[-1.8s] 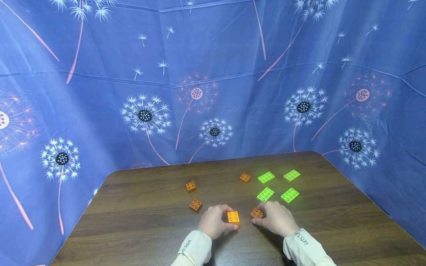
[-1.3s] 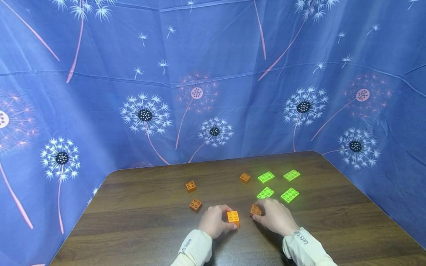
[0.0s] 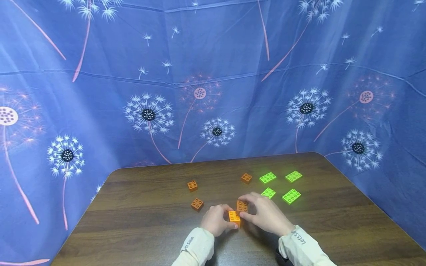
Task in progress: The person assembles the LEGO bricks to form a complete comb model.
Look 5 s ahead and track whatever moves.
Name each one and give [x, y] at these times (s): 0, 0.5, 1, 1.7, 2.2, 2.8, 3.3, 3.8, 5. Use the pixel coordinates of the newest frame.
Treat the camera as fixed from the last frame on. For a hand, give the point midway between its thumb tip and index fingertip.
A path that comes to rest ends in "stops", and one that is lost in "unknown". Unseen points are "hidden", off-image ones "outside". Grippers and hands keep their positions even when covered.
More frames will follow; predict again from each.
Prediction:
dark orange square brick: [242, 207] [238, 210] [235, 212] stops
right hand: [244, 209] [240, 213] [237, 215] [236, 215] [236, 217] stops

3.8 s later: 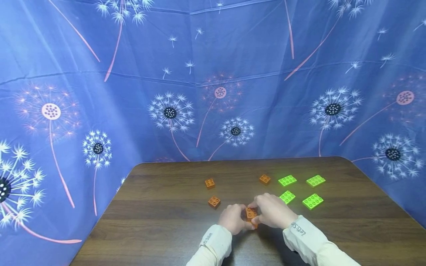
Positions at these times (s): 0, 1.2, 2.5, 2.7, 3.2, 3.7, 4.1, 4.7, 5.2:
right hand: [255, 219] [254, 220] [280, 207] [283, 206] [290, 201] stops

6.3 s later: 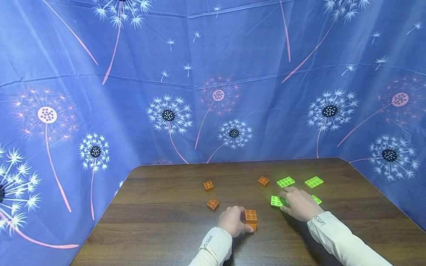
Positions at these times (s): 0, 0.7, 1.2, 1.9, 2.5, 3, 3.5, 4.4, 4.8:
lime green rectangular plate: [279, 202] [273, 201] [264, 204] [255, 210] [255, 211] stops
right hand: [284, 205] [276, 203] [266, 206] [257, 212] [256, 214] [257, 215] [256, 216] stops

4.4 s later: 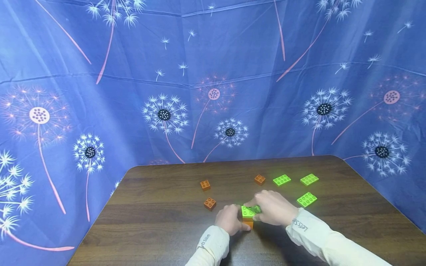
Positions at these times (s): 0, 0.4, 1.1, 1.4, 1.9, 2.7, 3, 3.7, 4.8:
left hand: [251, 224] [251, 225] [251, 224] [251, 224] [251, 224] [239, 214] [231, 202] [217, 200] [215, 207]

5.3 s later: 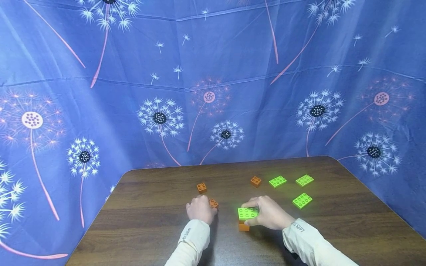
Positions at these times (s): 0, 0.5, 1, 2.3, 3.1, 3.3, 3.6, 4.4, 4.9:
dark orange square brick: [213, 203] [220, 202] [227, 201] [243, 208] stops
left hand: [216, 210] [224, 207] [232, 205] [247, 213] [249, 213] [248, 214] [247, 216] [251, 213] [251, 215]

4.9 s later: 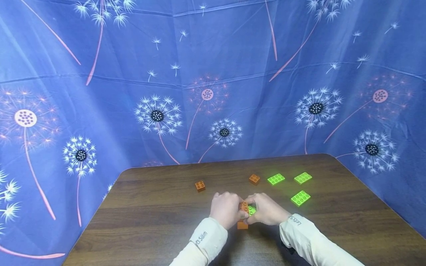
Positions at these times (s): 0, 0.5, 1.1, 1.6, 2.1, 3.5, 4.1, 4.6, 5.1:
right hand: [247, 220] [247, 219] [246, 217] [246, 217] [247, 218] [294, 201] [304, 198] [306, 197] [302, 201]

